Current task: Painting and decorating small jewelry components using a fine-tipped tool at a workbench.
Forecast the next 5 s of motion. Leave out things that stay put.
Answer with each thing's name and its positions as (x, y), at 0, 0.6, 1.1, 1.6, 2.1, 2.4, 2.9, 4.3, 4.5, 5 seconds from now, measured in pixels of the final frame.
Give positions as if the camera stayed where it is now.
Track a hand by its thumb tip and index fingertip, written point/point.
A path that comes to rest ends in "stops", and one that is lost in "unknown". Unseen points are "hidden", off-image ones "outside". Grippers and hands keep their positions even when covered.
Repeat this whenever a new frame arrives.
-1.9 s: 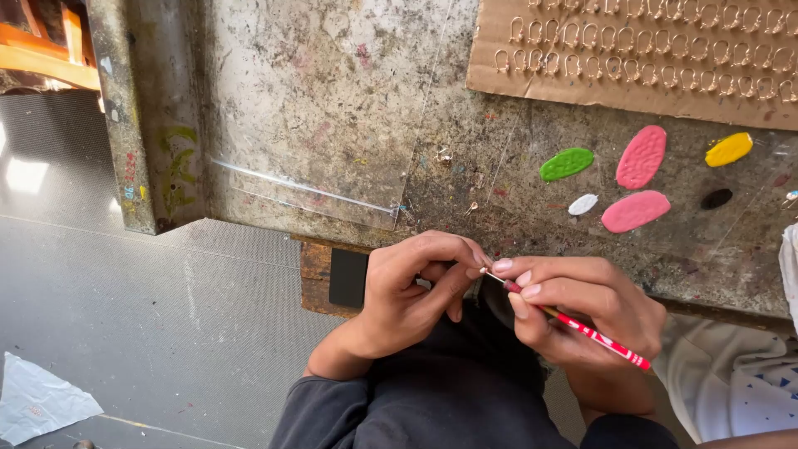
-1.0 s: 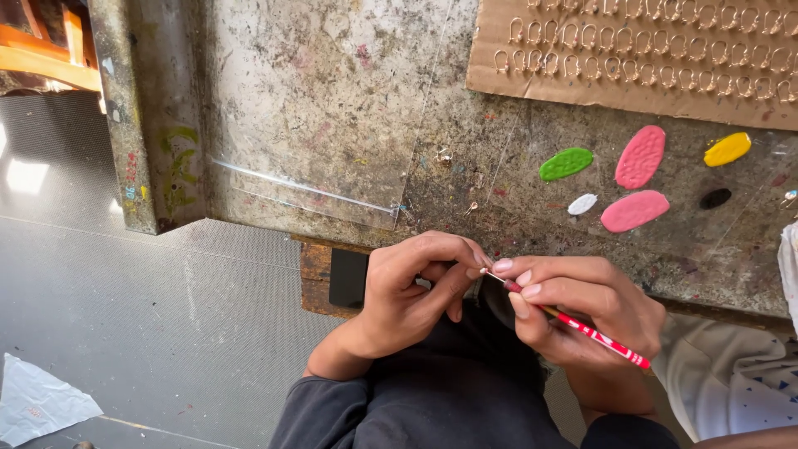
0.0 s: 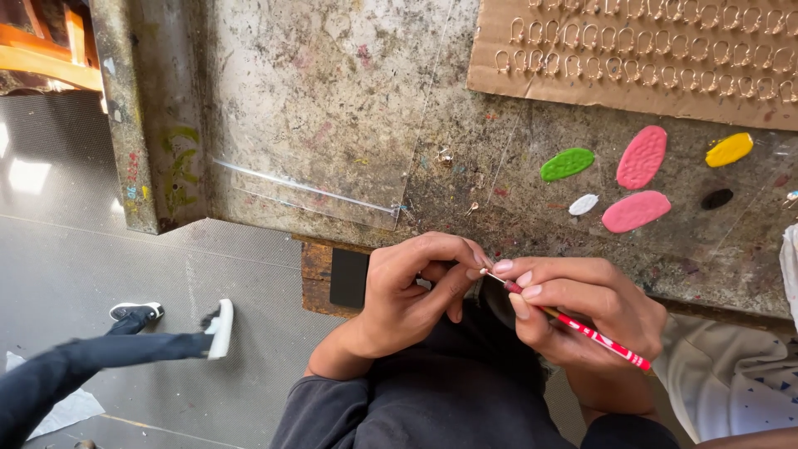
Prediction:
red and white needle-tipped tool: (576, 324) (578, 326) (577, 327) (576, 327) (567, 324) (552, 319) (571, 378) outside outside (776, 303)
small gold earring: (484, 271) (484, 271) (484, 271) (483, 272) (487, 280) (496, 295) (504, 334) (514, 266) (514, 268) (507, 282)
left hand: (474, 268)/(474, 269) (474, 268)/(474, 268) (474, 268)/(474, 268) (475, 269)/(472, 269) (479, 275)/(476, 274) (487, 292)/(487, 293) (506, 325)/(494, 308) (498, 260)/(501, 260) (499, 262)/(501, 262) (495, 268)/(493, 282)
right hand: (514, 291)/(526, 298) (516, 291)/(528, 298) (513, 291)/(526, 297) (513, 293)/(526, 300) (516, 289)/(518, 284) (516, 276)/(507, 284) (536, 345)/(518, 325) outside outside (734, 260)/(736, 245)

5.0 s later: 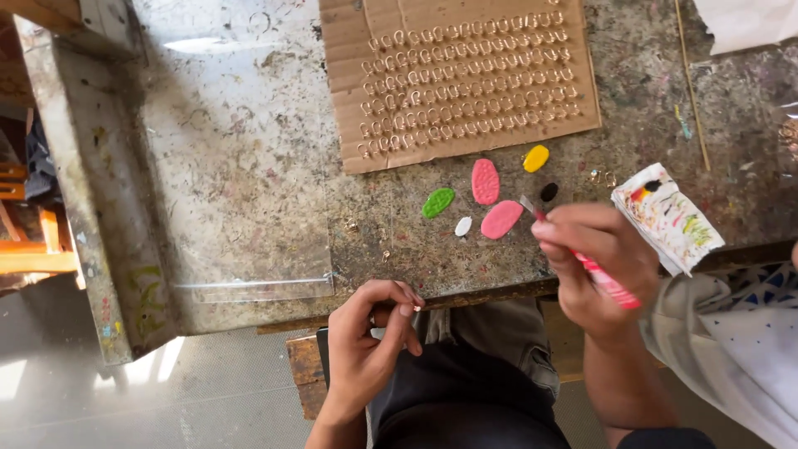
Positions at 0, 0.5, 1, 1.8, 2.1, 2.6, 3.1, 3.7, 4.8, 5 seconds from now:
red and white needle-tipped tool: (582, 257) (618, 193) (620, 209) (618, 208) (618, 209) (615, 208) (616, 208) (626, 214) (472, 316) (471, 316)
small gold earring: (416, 308) (412, 308) (413, 302) (414, 299) (414, 297) (412, 298) (411, 294) (412, 294) (405, 298) (404, 298)
left hand: (404, 300)/(405, 311) (403, 299)/(401, 307) (404, 295)/(404, 297) (405, 293)/(403, 298) (403, 289)/(404, 296) (402, 290)/(404, 293) (400, 286)/(405, 291) (402, 287)/(405, 294) (396, 294)/(398, 290) (395, 294)/(396, 290)
right hand: (547, 238)/(544, 227) (591, 181)/(598, 180) (585, 197)/(597, 196) (584, 198)/(596, 198) (586, 196)/(594, 197) (580, 194)/(592, 195) (580, 197)/(593, 197) (592, 201)/(602, 201) (425, 303)/(436, 305) (428, 306)/(434, 305)

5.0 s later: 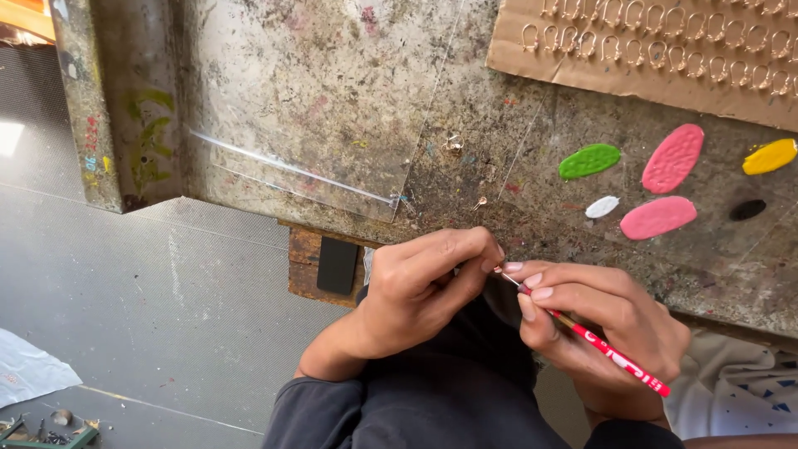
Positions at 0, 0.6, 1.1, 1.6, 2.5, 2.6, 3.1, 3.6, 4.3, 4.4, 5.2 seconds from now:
red and white needle-tipped tool: (587, 335) (581, 333) (579, 333) (579, 333) (577, 334) (578, 334) (580, 336) outside outside outside (594, 346)
left hand: (486, 259)/(491, 255) (487, 259)/(489, 251) (484, 258)/(490, 252) (482, 258)/(487, 253) (483, 259)/(488, 254) (483, 260)/(488, 254) (482, 258)/(487, 253) (490, 254)/(492, 257) (499, 249)/(498, 255) (498, 250)/(498, 254) (489, 256)/(493, 254)
right hand: (524, 291)/(536, 296) (521, 288)/(531, 294) (521, 290)/(533, 295) (518, 294)/(532, 295) (519, 296)/(533, 296) (519, 297)/(535, 296) (521, 299)/(539, 299) (739, 297)/(764, 313) outside outside (529, 302)/(547, 303)

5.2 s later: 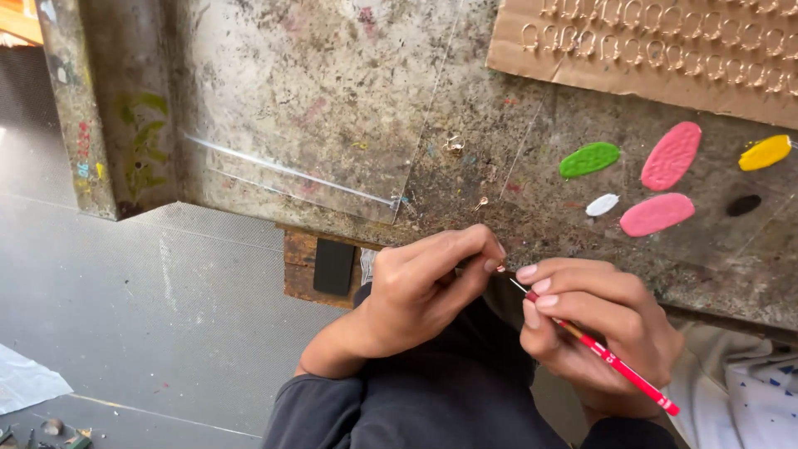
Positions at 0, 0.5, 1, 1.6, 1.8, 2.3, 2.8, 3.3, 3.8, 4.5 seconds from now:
red and white needle-tipped tool: (595, 347) (576, 340) (573, 339) (571, 338) (571, 339) (571, 340) (571, 341) (575, 342) (574, 340) (587, 351)
right hand: (530, 304)/(547, 305) (516, 300)/(529, 302) (514, 300)/(528, 298) (513, 300)/(527, 298) (512, 302)/(527, 298) (512, 308)/(530, 301) (514, 310)/(529, 299) (520, 307)/(535, 300) (517, 301)/(533, 299) (531, 321)/(551, 312)

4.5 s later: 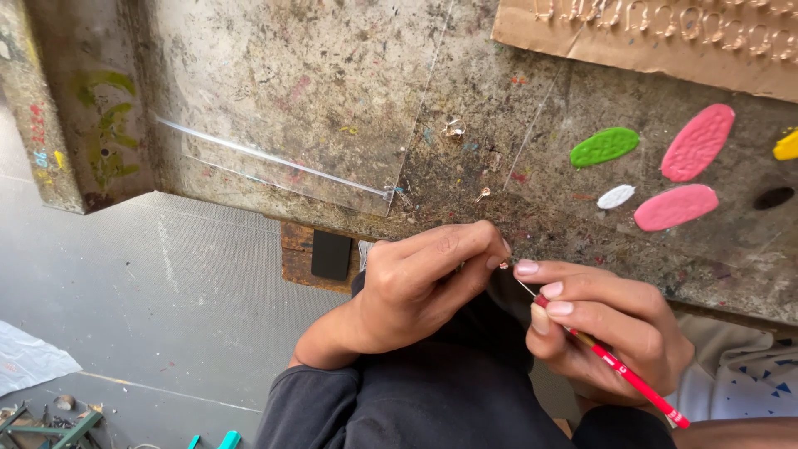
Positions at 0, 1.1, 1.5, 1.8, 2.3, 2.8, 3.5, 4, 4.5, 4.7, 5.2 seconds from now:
red and white needle-tipped tool: (601, 352) outside outside outside outside outside (613, 340) (597, 331) stops
right hand: (539, 317)/(562, 309) outside outside outside outside outside (547, 289)/(571, 303) (537, 292)/(558, 297) (537, 301)/(557, 296) (538, 305)/(558, 297) (541, 311)/(563, 298)

